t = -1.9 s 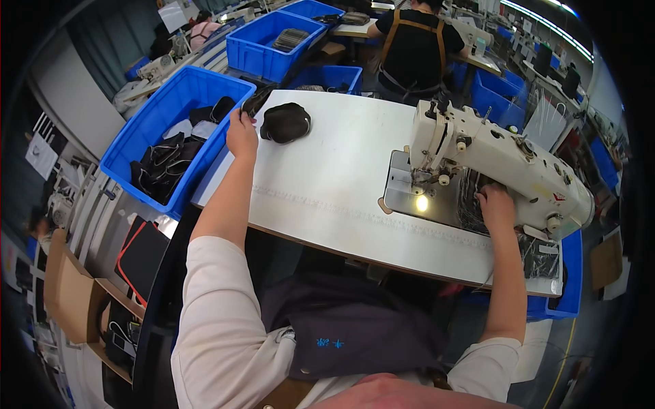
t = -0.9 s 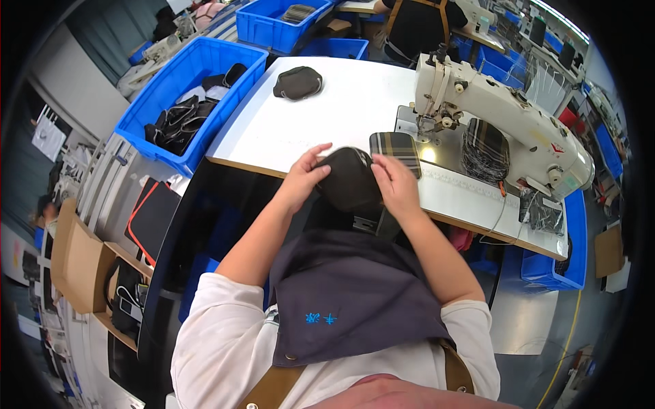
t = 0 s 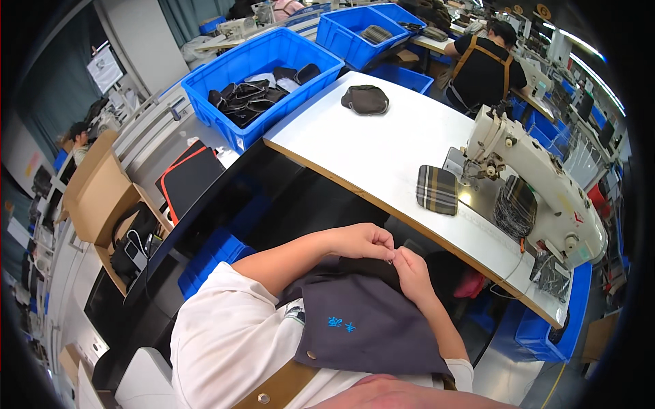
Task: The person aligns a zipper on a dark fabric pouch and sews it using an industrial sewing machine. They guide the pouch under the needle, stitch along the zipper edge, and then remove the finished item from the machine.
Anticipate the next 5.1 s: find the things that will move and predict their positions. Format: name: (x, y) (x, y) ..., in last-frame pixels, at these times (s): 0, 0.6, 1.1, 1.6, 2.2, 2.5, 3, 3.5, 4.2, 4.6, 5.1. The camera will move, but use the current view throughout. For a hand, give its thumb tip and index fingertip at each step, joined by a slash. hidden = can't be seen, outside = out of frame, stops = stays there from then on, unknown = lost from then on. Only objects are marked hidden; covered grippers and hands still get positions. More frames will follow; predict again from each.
dark zippered fabric pouch: (374, 270) (370, 263) (382, 261) (393, 258) (380, 242) (379, 241) (382, 241) (393, 228) (388, 247) stops
left hand: (391, 258)/(386, 259) (393, 255)/(385, 258) (387, 257)/(377, 259) (399, 246)/(394, 251) (385, 219)/(382, 229) (389, 224)/(385, 233) (388, 234)/(381, 240) (378, 238)/(382, 226) (385, 248)/(382, 243) (396, 228)/(392, 236) (393, 240)/(387, 242)
right hand: (392, 253)/(391, 265) (395, 262)/(397, 267) (397, 250)/(401, 259) (405, 241)/(410, 252) (391, 232)/(392, 239) (392, 229)/(394, 240) (396, 233)/(399, 243) (399, 245)/(400, 243) (395, 238)/(400, 239) (400, 226)/(401, 241) (400, 230)/(406, 243)

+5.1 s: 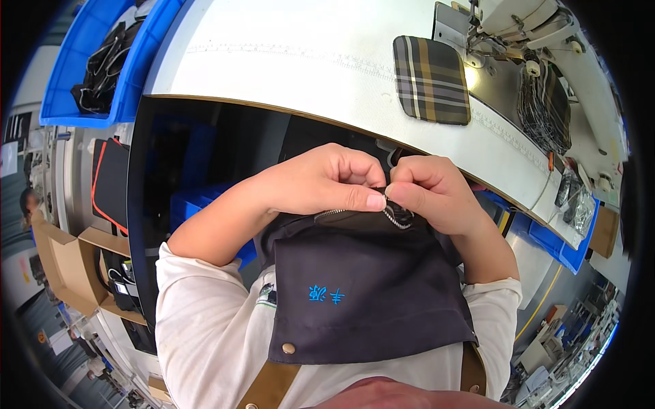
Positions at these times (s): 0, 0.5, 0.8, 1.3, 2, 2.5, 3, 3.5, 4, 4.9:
dark zippered fabric pouch: (370, 217) (412, 189) (398, 186) (370, 171) (389, 150) (417, 99) (403, 89) (411, 82) (416, 83) (411, 87)
plaid fabric panel: (432, 80) (432, 80) (432, 80) (432, 80) (432, 80) (447, 79) (445, 67) hidden hidden hidden
left hand: (378, 208)/(368, 205) (367, 172)/(370, 187) (370, 173)/(372, 173) (298, 108)/(315, 114) (395, 121)/(382, 121) (444, 68)/(431, 69) (439, 55)/(427, 56) (442, 49)/(437, 52) (437, 55)/(435, 59) (436, 58)/(433, 49)
right hand: (388, 191)/(400, 206) (479, 132)/(471, 158) (414, 161)/(411, 179) (458, 189)/(392, 169) (411, 166)/(428, 176) (447, 107)/(443, 83) (444, 110)/(440, 94) (444, 131)/(442, 118) (460, 99)/(463, 89) (451, 125)/(451, 108)

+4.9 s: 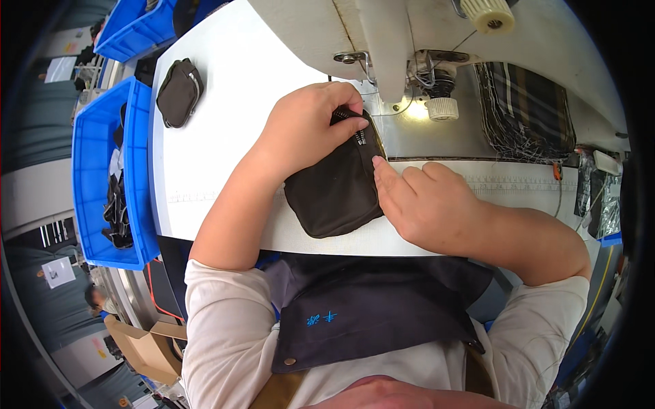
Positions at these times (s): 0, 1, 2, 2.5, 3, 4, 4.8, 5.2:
dark zippered fabric pouch: (336, 180) (336, 177) (337, 177) (339, 179) (336, 128) (336, 109) (332, 97) (336, 95)
left hand: (356, 120)/(349, 109) (357, 117)/(346, 103) (358, 119)/(344, 103) (364, 117)/(356, 99) (368, 69)/(378, 49) (366, 154)/(379, 122) (359, 136)/(377, 108) (364, 124)/(371, 110)
right hand: (398, 198)/(390, 179) (396, 198)/(391, 177) (402, 201)/(402, 189) (406, 204)/(401, 188) (400, 155)/(389, 136) (407, 166)/(407, 162) (391, 158)/(392, 133) (398, 156)/(391, 141)

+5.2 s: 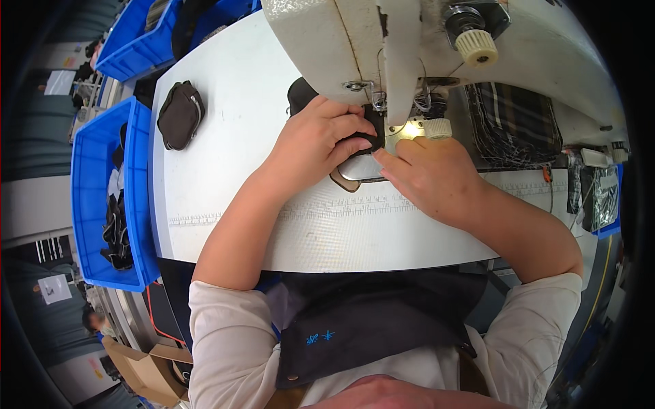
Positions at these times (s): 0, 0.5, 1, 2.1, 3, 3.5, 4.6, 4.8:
dark zippered fabric pouch: (335, 119) (336, 117) (330, 113) (326, 107) (322, 105) (322, 105) (323, 110) (328, 131)
left hand: (362, 145)/(368, 132) (364, 143)/(369, 134) (362, 133)/(370, 122) (363, 124)/(367, 116) (359, 124)/(365, 116) (363, 124)/(373, 116) (356, 143)/(361, 115) (350, 149)/(354, 121)
right hand: (395, 175)/(388, 161) (392, 177)/(385, 158) (387, 166)/(390, 148) (373, 177)/(373, 141) (382, 168)/(386, 135) (389, 157)/(397, 132) (399, 151)/(395, 131) (400, 162)/(384, 143)

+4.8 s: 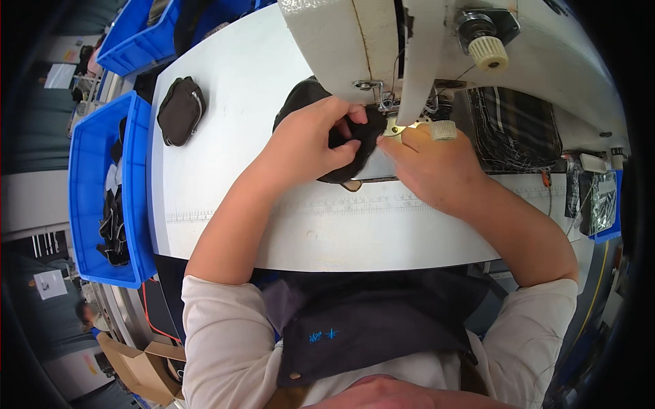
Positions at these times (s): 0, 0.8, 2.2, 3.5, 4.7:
left hand: (351, 148)/(356, 121) (345, 164)/(363, 138) (351, 127)/(364, 117) (374, 156)/(377, 122) (376, 173)/(382, 128)
right hand: (401, 163)/(385, 143) (383, 180)/(380, 151) (386, 174)/(379, 153) (400, 168)/(392, 149) (415, 157)/(402, 144)

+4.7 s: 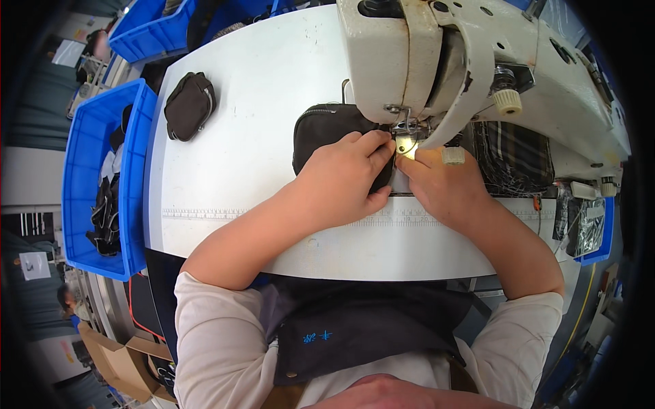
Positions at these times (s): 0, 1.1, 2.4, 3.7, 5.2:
dark zippered fabric pouch: (342, 149) (342, 152) (340, 135) (343, 126) (341, 125)
left hand: (379, 188)/(389, 146) (364, 177)/(388, 160) (369, 164)/(382, 143) (375, 152)/(381, 126) (374, 150)/(384, 132)
right hand: (416, 176)/(406, 163) (394, 220)/(386, 195) (382, 214)/(381, 183) (396, 144)/(404, 146) (394, 152)/(398, 147)

